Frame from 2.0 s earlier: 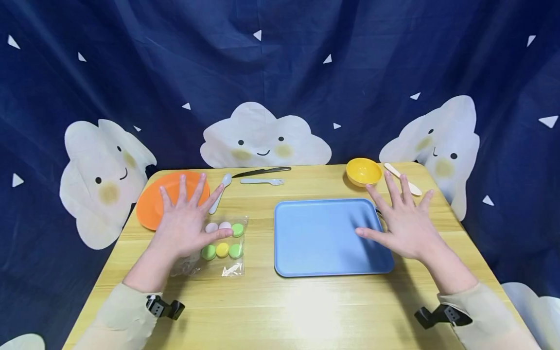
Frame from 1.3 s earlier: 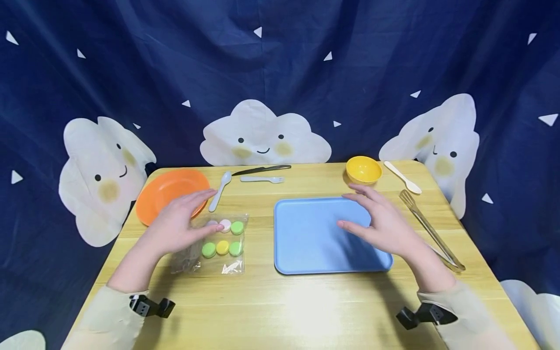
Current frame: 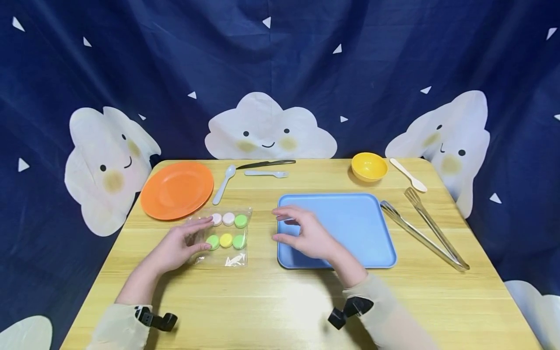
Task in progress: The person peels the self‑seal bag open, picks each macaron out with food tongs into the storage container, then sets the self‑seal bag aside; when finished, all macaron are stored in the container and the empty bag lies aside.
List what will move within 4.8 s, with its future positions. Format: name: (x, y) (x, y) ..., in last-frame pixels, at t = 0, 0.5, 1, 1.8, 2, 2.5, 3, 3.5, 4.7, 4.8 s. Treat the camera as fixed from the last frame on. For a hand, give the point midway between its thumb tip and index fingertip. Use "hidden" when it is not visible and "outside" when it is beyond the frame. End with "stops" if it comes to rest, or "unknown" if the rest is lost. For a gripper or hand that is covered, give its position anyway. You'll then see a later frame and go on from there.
right hand: (270, 227) (245, 244) (229, 259) (232, 267) (234, 267) (236, 261) (239, 255) (232, 259) (236, 249) (238, 247)

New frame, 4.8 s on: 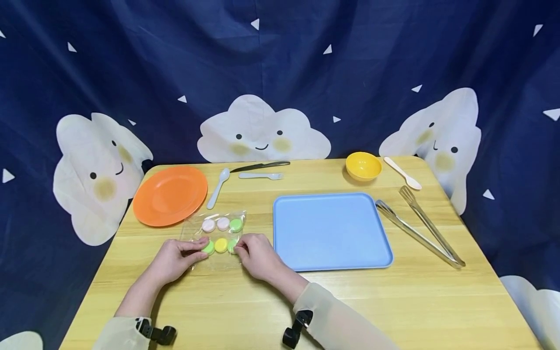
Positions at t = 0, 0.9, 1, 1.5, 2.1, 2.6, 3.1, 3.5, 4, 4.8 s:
right hand: (233, 252) (237, 242) (240, 241) (237, 238) (245, 235) (236, 231) (244, 226) (236, 222) (242, 219) (247, 218)

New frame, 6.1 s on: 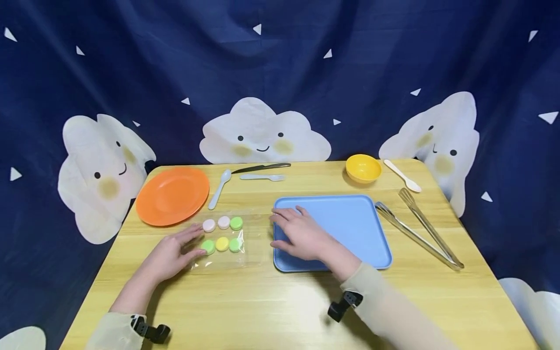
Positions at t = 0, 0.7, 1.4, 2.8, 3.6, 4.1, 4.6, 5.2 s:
metal food tongs: (424, 232) (424, 232) (424, 232) (411, 213) (370, 204) (346, 206) (318, 208) (284, 216)
left hand: (202, 242) (202, 247) (201, 243) (195, 238) stops
right hand: (269, 231) (360, 208) (422, 218) (416, 224) (378, 215) (355, 217) (330, 216) (294, 222)

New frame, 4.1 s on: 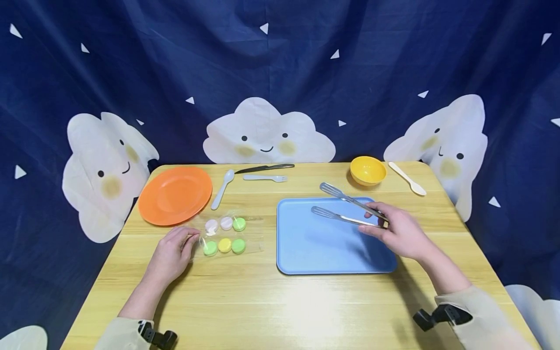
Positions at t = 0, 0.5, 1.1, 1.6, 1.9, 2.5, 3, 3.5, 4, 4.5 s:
metal food tongs: (354, 210) (326, 212) (290, 219) (268, 221) (264, 219) (263, 219) (271, 221) (293, 210) (319, 204) (321, 207)
green macaron: (239, 224) (239, 224) (239, 224) (239, 224) (239, 223) (239, 224) (246, 225) (267, 212) (293, 203) (296, 208)
right hand: (360, 220) (335, 218) (298, 224) (278, 224) (274, 222) (274, 224) (281, 224) (303, 216) (329, 210) (331, 215)

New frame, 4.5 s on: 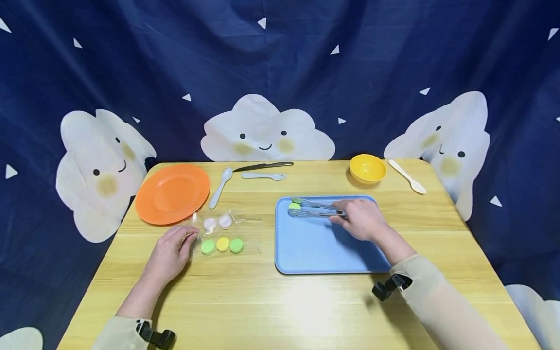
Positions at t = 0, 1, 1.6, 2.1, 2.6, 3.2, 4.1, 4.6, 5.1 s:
metal food tongs: (319, 208) (288, 221) (264, 224) (254, 222) (246, 222) (247, 223) (282, 220) (316, 211) (345, 208)
pale pink macaron: (225, 222) (225, 222) (225, 222) (225, 222) (224, 220) (224, 222) (255, 219) (288, 206) (316, 200)
right hand: (330, 215) (297, 223) (271, 226) (264, 225) (258, 224) (258, 228) (292, 223) (326, 218) (355, 216)

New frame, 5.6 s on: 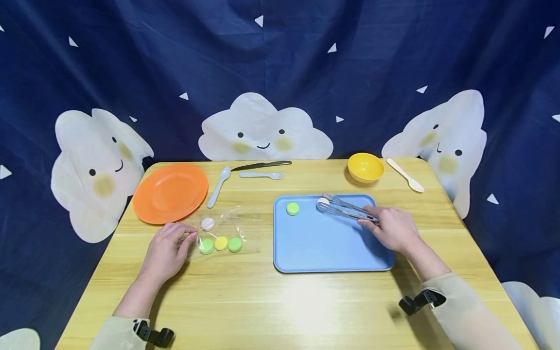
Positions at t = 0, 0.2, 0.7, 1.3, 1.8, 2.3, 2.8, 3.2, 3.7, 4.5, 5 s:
metal food tongs: (349, 210) (348, 211) (345, 209) (311, 218) (282, 221) (267, 224) (274, 218) (272, 221) (252, 222) (234, 221) (229, 218)
right hand: (360, 216) (359, 218) (356, 217) (320, 224) (293, 225) (275, 227) (285, 221) (282, 224) (260, 223) (243, 222) (240, 219)

